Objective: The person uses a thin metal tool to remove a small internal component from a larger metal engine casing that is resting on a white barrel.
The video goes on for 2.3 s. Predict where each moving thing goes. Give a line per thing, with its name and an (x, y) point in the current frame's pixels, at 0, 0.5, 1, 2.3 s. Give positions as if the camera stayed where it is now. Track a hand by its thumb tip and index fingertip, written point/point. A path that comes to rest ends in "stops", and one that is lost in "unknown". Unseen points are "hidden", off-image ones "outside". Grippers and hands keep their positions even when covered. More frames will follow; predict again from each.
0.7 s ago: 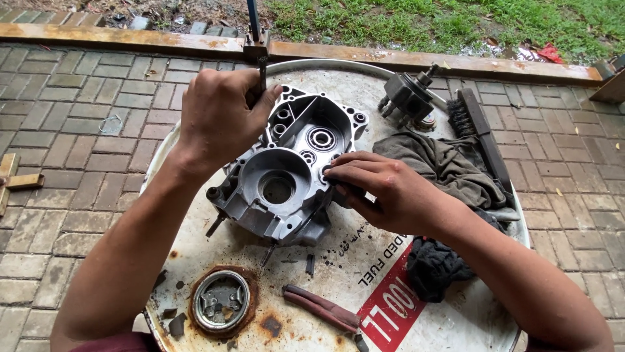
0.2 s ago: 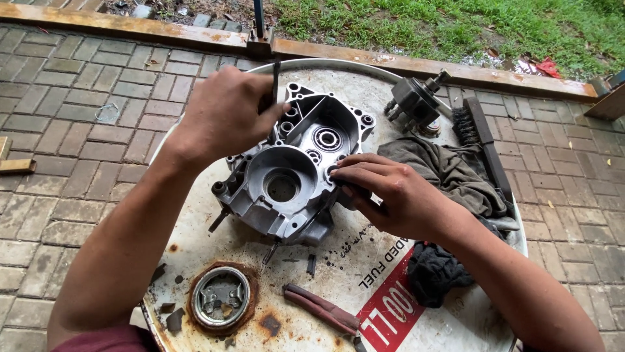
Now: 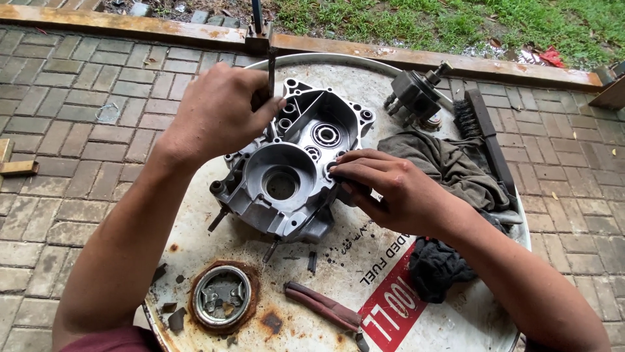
thin metal tool: (270, 91) (270, 87) (270, 73) (230, 90)
left hand: (286, 102)/(266, 106) (288, 84)/(259, 98) (288, 71)/(259, 93) (250, 75)/(236, 100)
right hand: (348, 192)/(331, 172) (346, 193)/(332, 173) (345, 194)/(331, 174) (464, 101)/(481, 91)

